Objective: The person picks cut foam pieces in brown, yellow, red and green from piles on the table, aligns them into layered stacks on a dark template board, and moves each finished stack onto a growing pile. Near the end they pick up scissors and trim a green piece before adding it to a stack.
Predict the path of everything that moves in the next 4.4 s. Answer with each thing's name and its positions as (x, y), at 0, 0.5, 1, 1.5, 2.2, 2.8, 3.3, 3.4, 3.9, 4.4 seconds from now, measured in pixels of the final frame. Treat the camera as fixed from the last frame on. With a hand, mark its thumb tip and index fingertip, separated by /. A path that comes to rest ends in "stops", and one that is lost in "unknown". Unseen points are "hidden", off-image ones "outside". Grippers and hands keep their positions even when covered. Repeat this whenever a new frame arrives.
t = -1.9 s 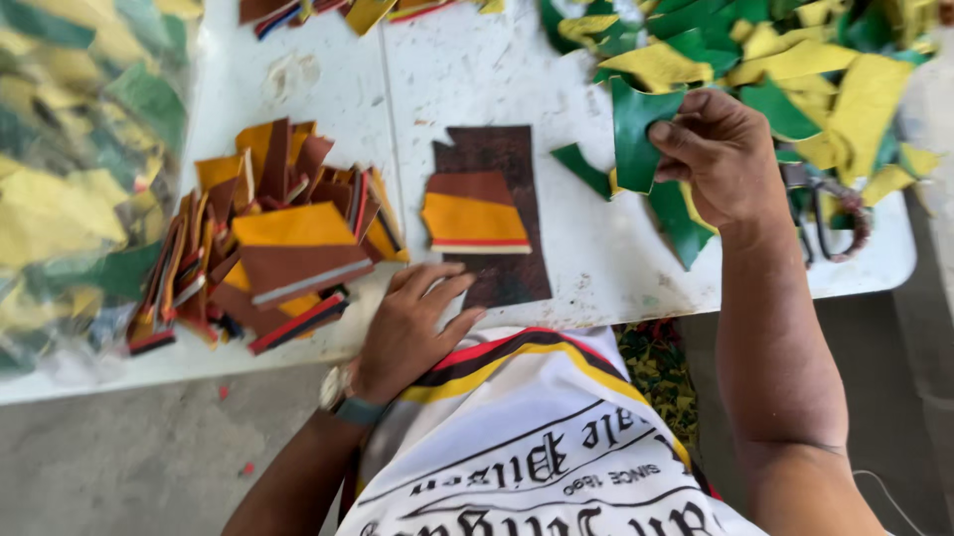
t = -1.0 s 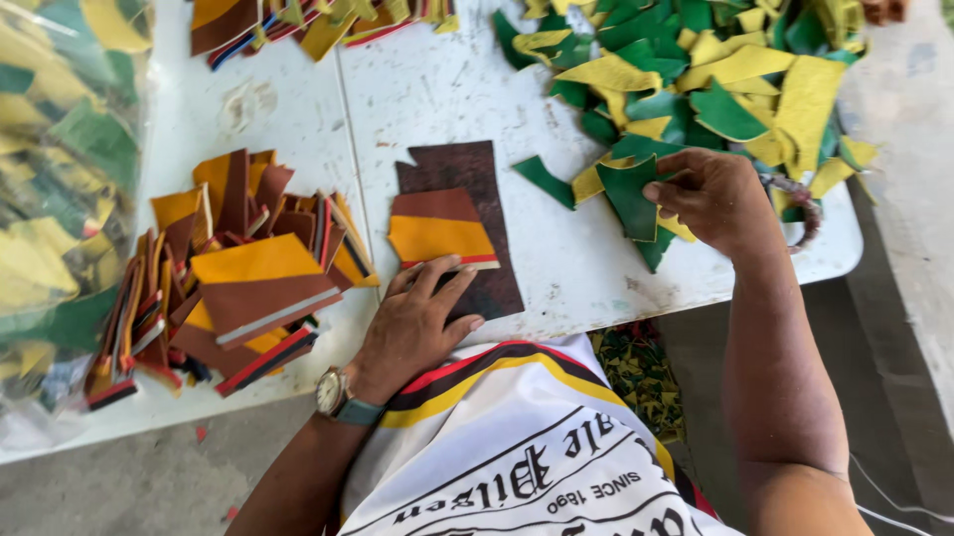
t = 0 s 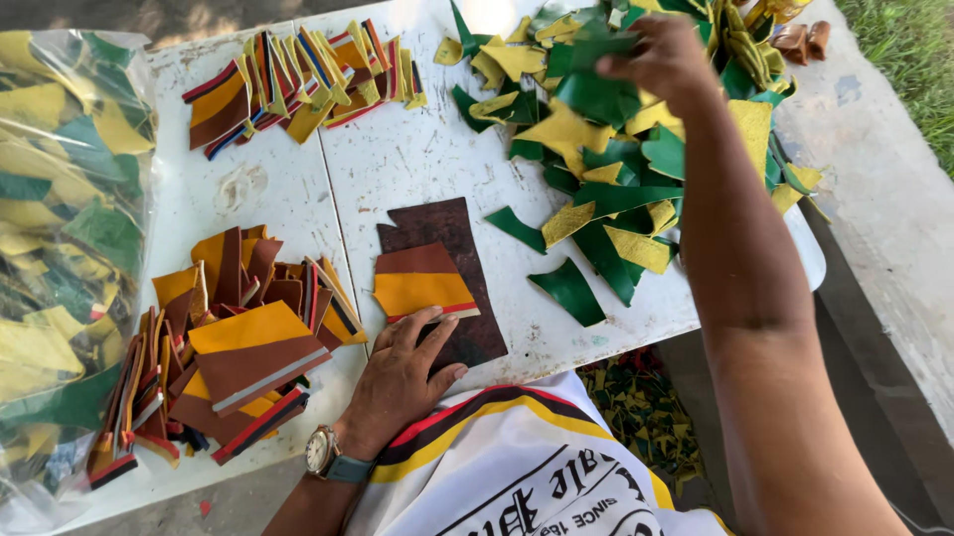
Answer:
long tapered green scrap: hidden hidden hidden hidden (496, 213) (480, 244) (473, 266) stops
large green scrap: (599, 52) (644, 53) (700, 70) (646, 95) stops
glossy teal-green scrap: hidden (644, 116) (598, 157) stops
left hand: (464, 371)/(451, 321) (459, 372)/(445, 320) (455, 371)/(443, 319) (457, 371)/(445, 318) (454, 213)/(461, 209) (454, 289)/(450, 264) (454, 324)/(462, 291) (454, 325)/(461, 290) (458, 324)/(460, 286) (460, 323)/(469, 284)
right hand: (591, 64)/(604, 38) (673, 38)/(671, 16) (651, 64)/(659, 73) (613, 175)/(629, 164) (543, 199)/(565, 186) (491, 262)/(502, 232) (478, 286)/(491, 265) (475, 289)/(488, 266) (487, 317)/(473, 283) (489, 312)/(482, 276)

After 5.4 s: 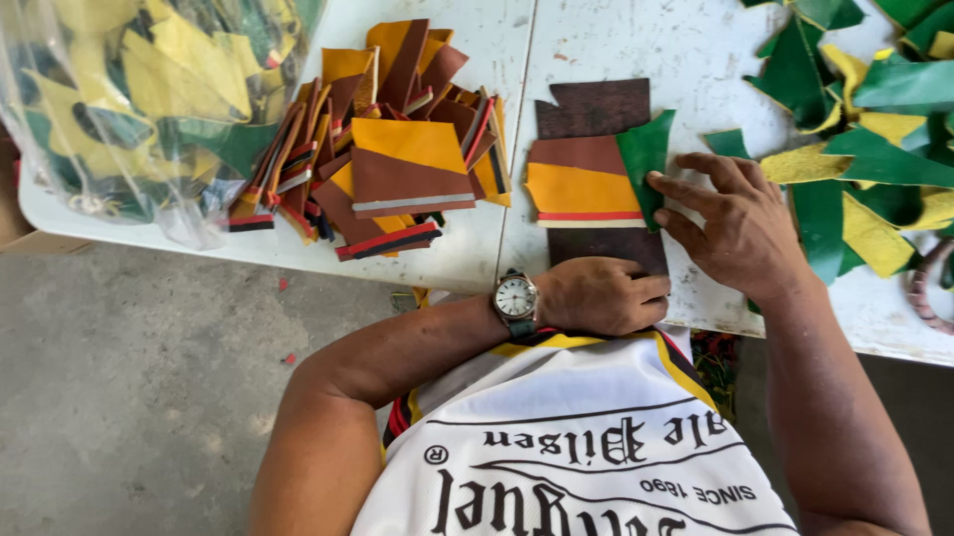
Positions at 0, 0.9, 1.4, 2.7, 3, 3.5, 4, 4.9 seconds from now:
brown and yellow panel with red stripe: (581, 182) (579, 178) (570, 168) (607, 174) (604, 182) (618, 162) outside outside
dark template board: (599, 179) (600, 185) (597, 183) (591, 196) stops
long tapered green scrap: (645, 161) (643, 156) (641, 144) (640, 134) (631, 143) hidden hidden hidden
left hand: (643, 314)/(638, 306) (596, 215)/(633, 191) (600, 197)/(617, 156) (619, 132)/(610, 119) (619, 139)/(605, 128) (631, 128)/(624, 98) outside outside
right hand: (660, 218)/(647, 176) (658, 209)/(653, 175) (642, 211)/(642, 170) (658, 175)/(637, 138) (661, 205)/(630, 163) (634, 176)/(630, 138) (544, 22)/(544, 15) outside

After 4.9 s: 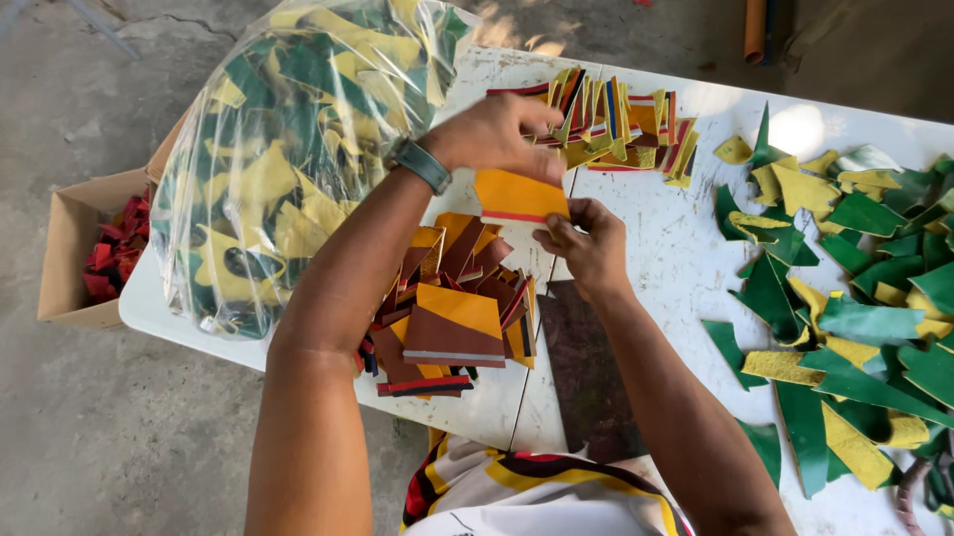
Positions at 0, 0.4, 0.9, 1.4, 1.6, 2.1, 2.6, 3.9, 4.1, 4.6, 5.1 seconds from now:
brown and yellow panel with red stripe: (520, 191) (494, 129) (520, 106) (512, 109) stops
yellow and brown panel with grey stripe: (455, 326) (455, 326) (455, 326) (455, 326) (455, 326) (457, 320) (606, 340) (587, 346) stops
dark template board: (593, 372) (593, 372) (593, 372) (601, 367) (600, 362) (595, 349) (615, 356) (605, 358) (614, 361) stops
large green scrap: outside outside outside outside outside outside outside outside outside outside (875, 234)
left hand: (559, 158)/(559, 110) (522, 109)/(534, 102) (547, 96)/(556, 56) (504, 129)/(502, 100) (464, 269)/(463, 232) (444, 313)/(440, 298) (588, 316)/(588, 303) (576, 317)/(581, 305) stops
right hand: (555, 215)/(556, 213) (515, 170)/(522, 147) (536, 230)/(530, 208) (606, 359)/(629, 303) (620, 447)/(640, 378) (603, 455)/(625, 402) (626, 454)/(640, 418) (623, 457)/(625, 421) (667, 476)/(669, 447) (806, 418)/(804, 412) (873, 252)/(880, 240)

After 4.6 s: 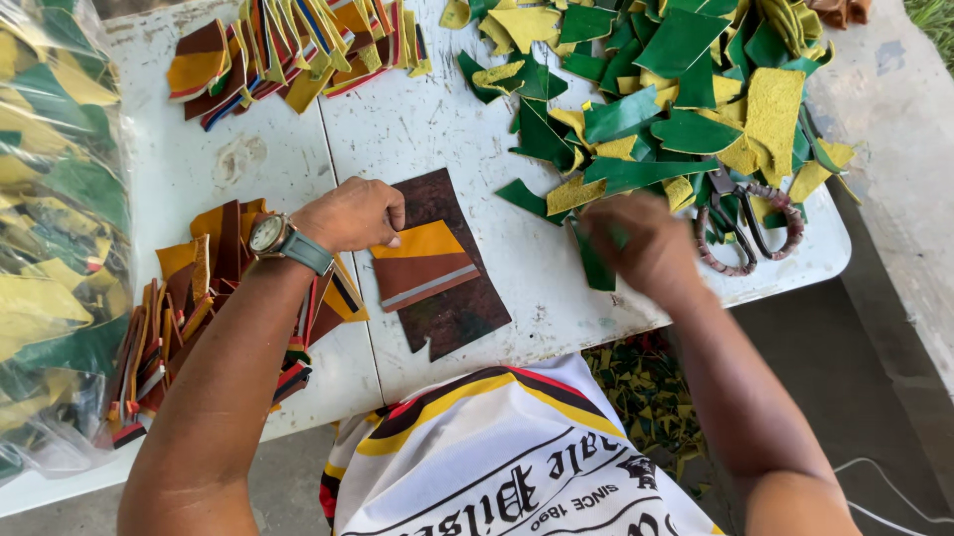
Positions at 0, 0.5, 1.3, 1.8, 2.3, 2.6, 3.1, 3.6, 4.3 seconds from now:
small narrow green scrap: (526, 199) (526, 199) (526, 199) (518, 194) (476, 236) (475, 238) (470, 239) stops
large green scrap: (681, 40) (585, 33) (652, 41) (652, 65) stops
dark green triangular scrap: hidden hidden hidden hidden (467, 172) (507, 173) (527, 177) stops
right hand: (596, 221)/(592, 217) (595, 50)/(595, 36) (661, 11)/outside (528, 203)/(528, 174) (471, 218)/(471, 206) (508, 217)/(512, 197) (498, 275)/(487, 257) (493, 269)/(479, 252) (485, 248)/(464, 212)

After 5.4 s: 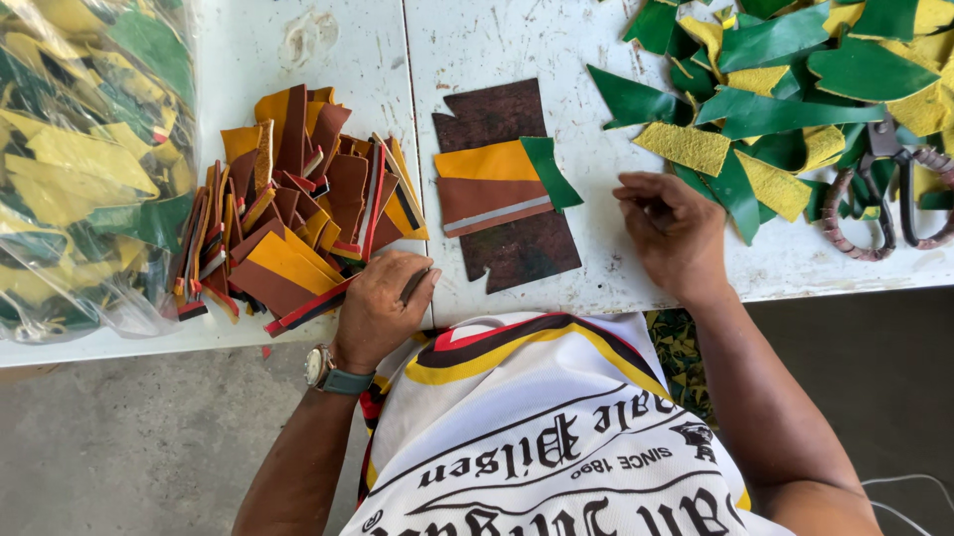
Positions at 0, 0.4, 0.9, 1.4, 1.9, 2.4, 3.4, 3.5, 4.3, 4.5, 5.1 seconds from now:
left hand: (436, 276)/(428, 262) (437, 275)/(432, 266) (518, 199)/(535, 155) (554, 188)/(536, 171) (550, 189)/(536, 163) (541, 199)/(534, 170) (434, 307)/(418, 316) (434, 305)/(417, 314) (497, 226)/(488, 214) (528, 146)/(528, 134) (524, 154)/(529, 141)
right hand: (616, 207)/(618, 183) (621, 212)/(617, 196) (595, 210)/(588, 172) (581, 222)/(580, 184) (555, 247)/(544, 211) (570, 211)/(559, 179) (663, 212)/(647, 204) (653, 213)/(639, 206) (575, 198)/(575, 158) (571, 207)/(570, 174) (555, 232)/(554, 182)

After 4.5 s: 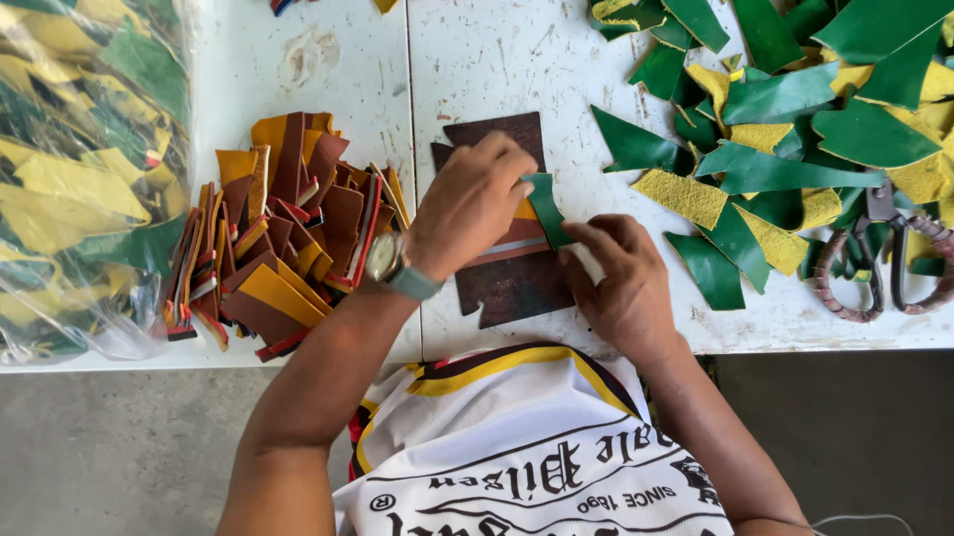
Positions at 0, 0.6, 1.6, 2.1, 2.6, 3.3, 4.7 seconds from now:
yellow and brown panel with grey stripe: (507, 231) (507, 231) (485, 214) stops
small narrow green scrap: (547, 208) (545, 215) (545, 203) (542, 204) (624, 166) (629, 174) (629, 174)
short green strip: hidden hidden hidden hidden hidden (732, 69) (546, 209)
left hand: (526, 190)/(526, 177) (522, 192)/(528, 180) (513, 256)/(536, 228) (512, 254)/(533, 220) (512, 262)/(532, 218) (512, 266)/(532, 225) (475, 207)/(477, 168)
right hand: (565, 257)/(566, 225) (548, 275)/(550, 227) (569, 246)/(566, 209) (553, 190)/(559, 169) (627, 142)/(633, 128) (747, 72)/(745, 20) (641, 248)/(639, 227)

